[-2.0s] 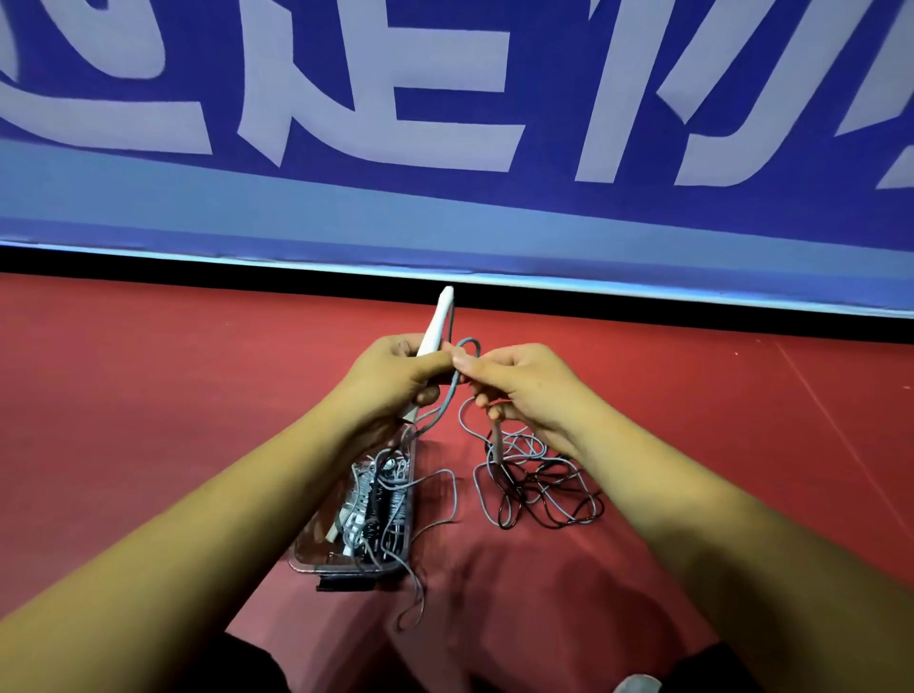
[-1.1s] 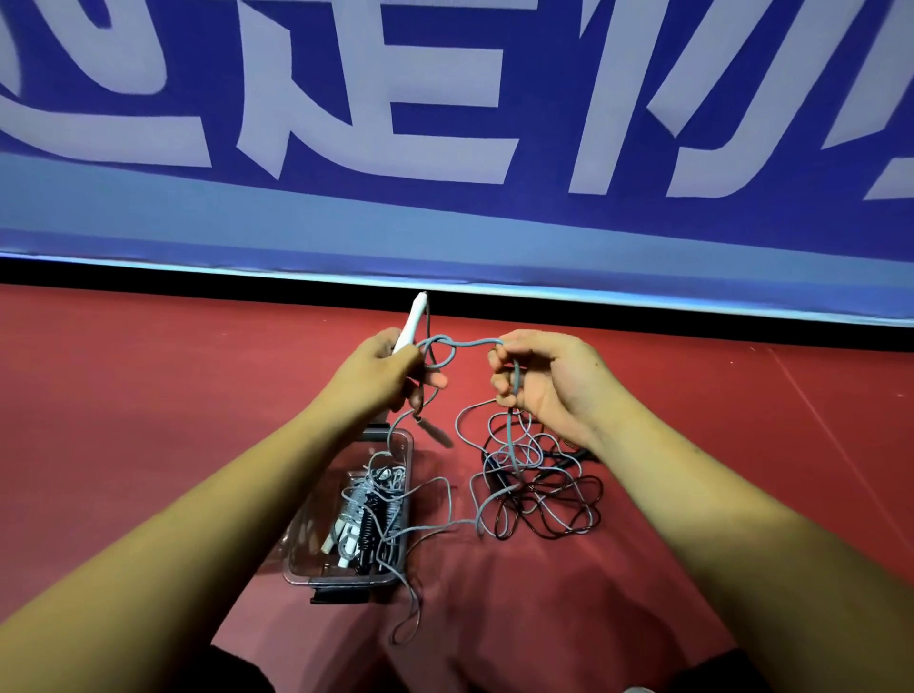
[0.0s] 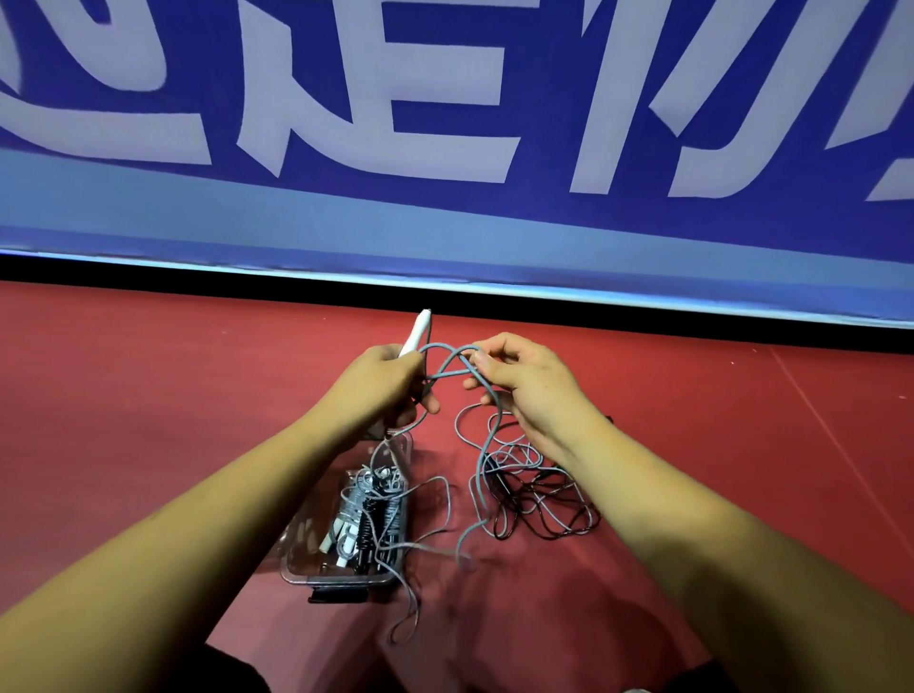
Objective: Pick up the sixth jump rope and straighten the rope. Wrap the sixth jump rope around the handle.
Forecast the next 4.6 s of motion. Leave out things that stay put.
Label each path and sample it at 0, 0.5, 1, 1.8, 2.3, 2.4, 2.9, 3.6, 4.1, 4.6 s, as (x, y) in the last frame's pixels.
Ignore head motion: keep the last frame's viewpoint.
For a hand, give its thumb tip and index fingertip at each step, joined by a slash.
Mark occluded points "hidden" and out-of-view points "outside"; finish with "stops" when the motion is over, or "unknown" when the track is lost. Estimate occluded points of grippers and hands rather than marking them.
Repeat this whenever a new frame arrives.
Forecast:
gray jump rope with white handles: (431, 369) (438, 374) (435, 386) (460, 406) (460, 377) (391, 372) (451, 399) (463, 398) (402, 290) (369, 314)
left hand: (413, 369)/(415, 373) (431, 382)/(427, 384) (424, 384)/(421, 390) (430, 441)/(438, 429) (399, 399)/(401, 398) (393, 382)/(389, 383) (473, 404)/(497, 390) (466, 423)/(486, 424) (426, 319)/(415, 320) (385, 297)/(408, 293)
right hand: (473, 362)/(471, 364) (477, 344)/(474, 361) (458, 385)/(460, 411) (500, 313)/(500, 328) (529, 330)/(510, 324) (511, 342)/(495, 344) (539, 331)/(522, 339) (507, 340)/(507, 361) (513, 315)/(505, 338) (432, 394)/(413, 417)

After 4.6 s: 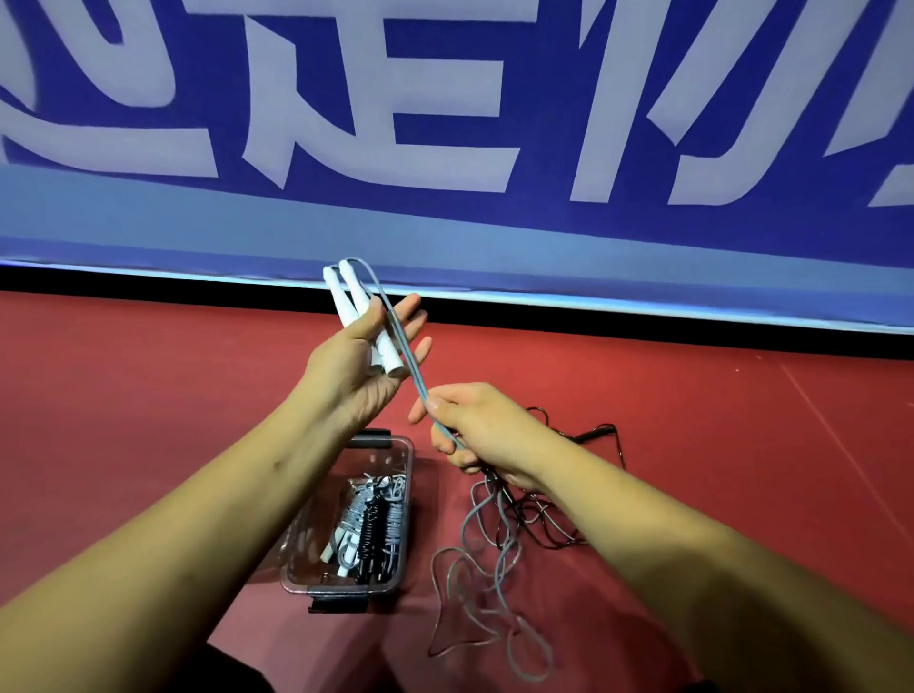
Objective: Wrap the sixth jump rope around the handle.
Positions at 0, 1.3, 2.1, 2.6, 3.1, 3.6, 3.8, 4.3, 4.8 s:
gray jump rope with white handles: (368, 320) (442, 367) (482, 425) (373, 309) (418, 403) (492, 485) (498, 476) (445, 358) (368, 358)
left hand: (384, 303)/(408, 300) (456, 389)/(451, 398) (455, 475)/(452, 454) (373, 352)/(368, 334) (397, 431)/(388, 414) (506, 517)/(442, 487) (493, 499)/(448, 478) (455, 385)/(460, 348) (366, 382)/(349, 359)
right hand: (431, 400)/(412, 423) (506, 364)/(517, 371) (512, 378)/(500, 379) (482, 394)/(477, 417) (463, 414)/(474, 427) (483, 379)/(483, 386) (483, 372)/(483, 382) (479, 394)/(477, 406) (462, 422)/(466, 440)

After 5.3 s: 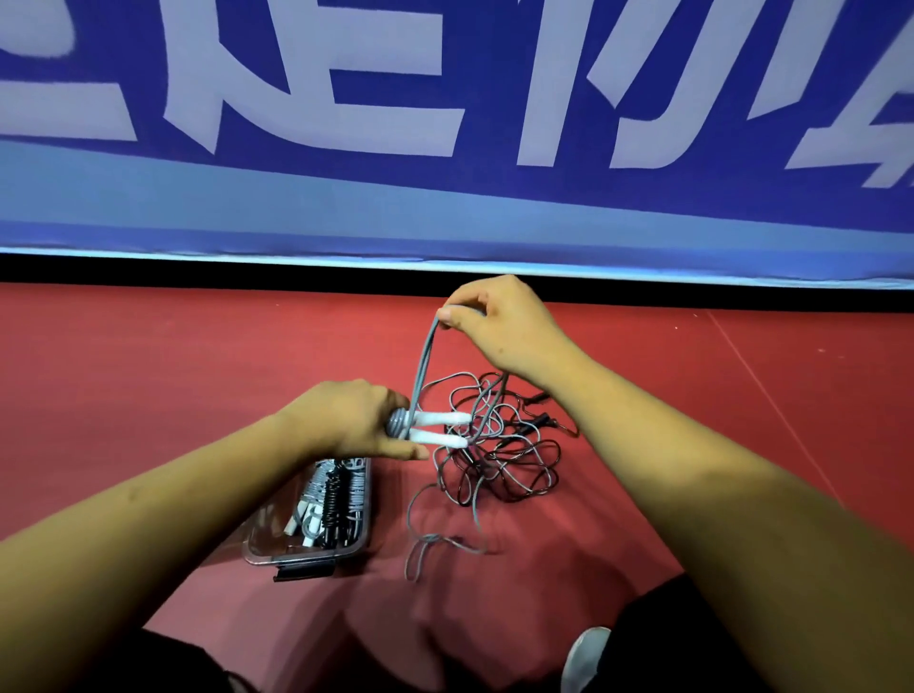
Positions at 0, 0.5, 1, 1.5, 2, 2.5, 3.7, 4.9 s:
gray jump rope with white handles: (414, 426) (434, 374) (351, 340) (410, 405) (420, 381) (353, 304) (412, 349) (408, 390)
left hand: (424, 455)/(387, 429) (452, 408)/(437, 372) (366, 363)/(352, 346) (406, 429)/(410, 406) (430, 416)/(414, 390) (380, 323)/(363, 305) (435, 373)/(444, 319) (426, 424)/(414, 400)
right hand: (441, 310)/(438, 319) (460, 342)/(459, 345) (403, 377)/(416, 399) (406, 356)/(417, 366) (430, 334)/(432, 340) (413, 370)/(412, 381) (454, 364)/(424, 354) (409, 334)/(410, 336)

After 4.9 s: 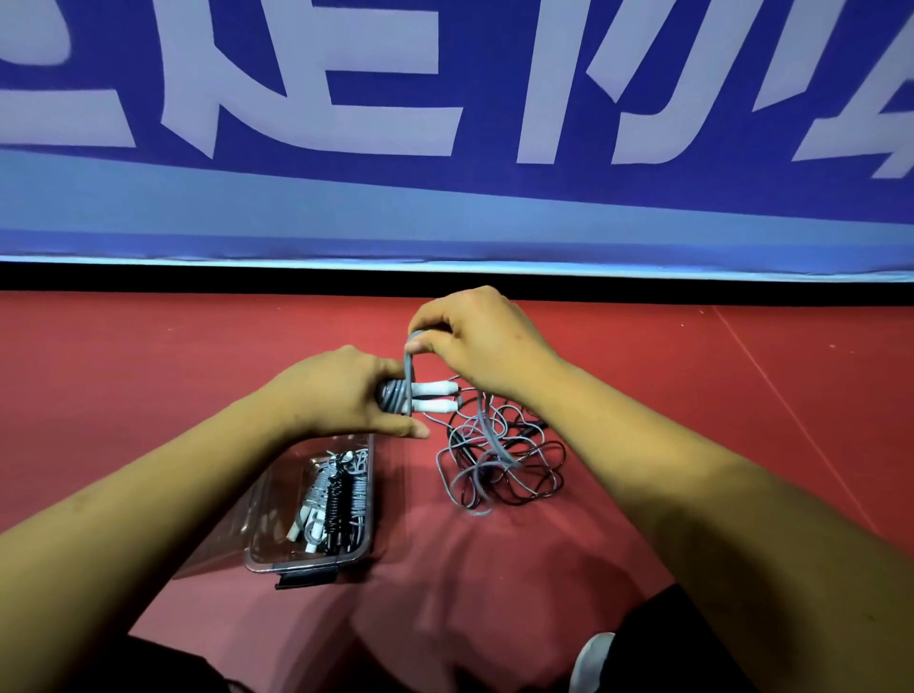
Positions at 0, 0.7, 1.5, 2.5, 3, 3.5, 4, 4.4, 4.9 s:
gray jump rope with white handles: (406, 396) (375, 323) (406, 387) (376, 344) (412, 382) (396, 340) (383, 369) (405, 371) (369, 311)
left hand: (425, 430)/(412, 406) (404, 339)/(401, 311) (426, 413)/(396, 406) (390, 366)/(382, 338) (442, 404)/(431, 394) (429, 345)/(435, 332) (391, 386)/(394, 358) (441, 391)/(429, 375) (404, 309)/(400, 306)
right hand: (406, 338)/(407, 341) (428, 352)/(419, 371) (418, 367)/(432, 359) (408, 382)/(416, 376) (422, 362)/(441, 345) (435, 361)/(434, 367) (410, 361)/(415, 369) (422, 341)/(437, 341) (432, 359)/(431, 377)

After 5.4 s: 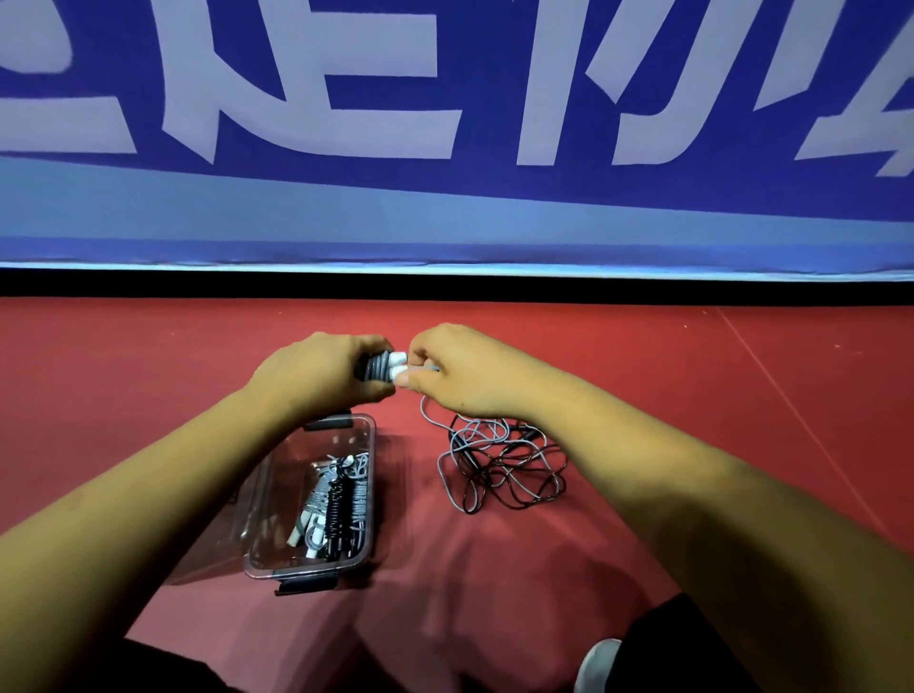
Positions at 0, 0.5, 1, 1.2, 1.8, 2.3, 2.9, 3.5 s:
gray jump rope with white handles: (377, 367) (412, 380) (378, 330) (361, 343) (376, 438) (390, 383) (376, 344) (365, 354)
left hand: (392, 385)/(392, 360) (453, 400)/(417, 399) (426, 337)/(420, 311) (399, 353)/(396, 336) (363, 465)/(368, 455) (394, 402)/(395, 369) (400, 298)/(409, 305) (372, 281)/(404, 319)
right hand: (398, 374)/(426, 387) (423, 339)/(437, 356) (426, 329)/(426, 352) (409, 352)/(427, 373) (395, 427)/(411, 433) (404, 341)/(416, 382) (424, 321)/(437, 320) (432, 279)/(427, 288)

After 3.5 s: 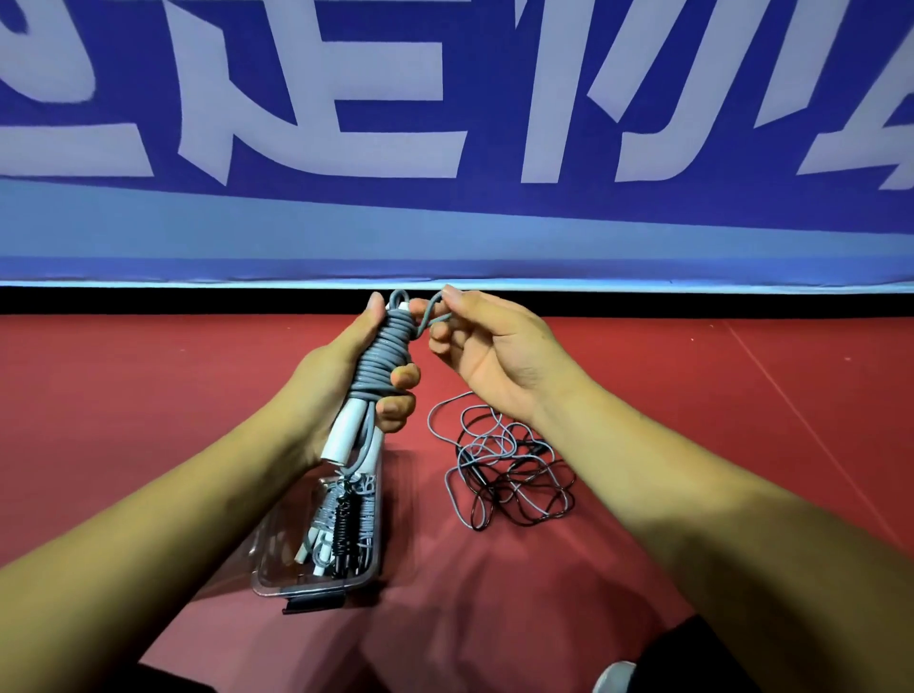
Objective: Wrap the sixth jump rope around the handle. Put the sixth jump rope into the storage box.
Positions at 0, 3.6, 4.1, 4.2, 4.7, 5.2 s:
gray jump rope with white handles: (374, 372) (386, 395) (373, 399) (378, 402) (351, 419) (346, 471)
right hand: (439, 299)/(435, 307) (420, 330)/(433, 336) (420, 343)/(427, 337) (420, 332)/(429, 335) (449, 345)/(451, 367) (451, 435)/(463, 452)

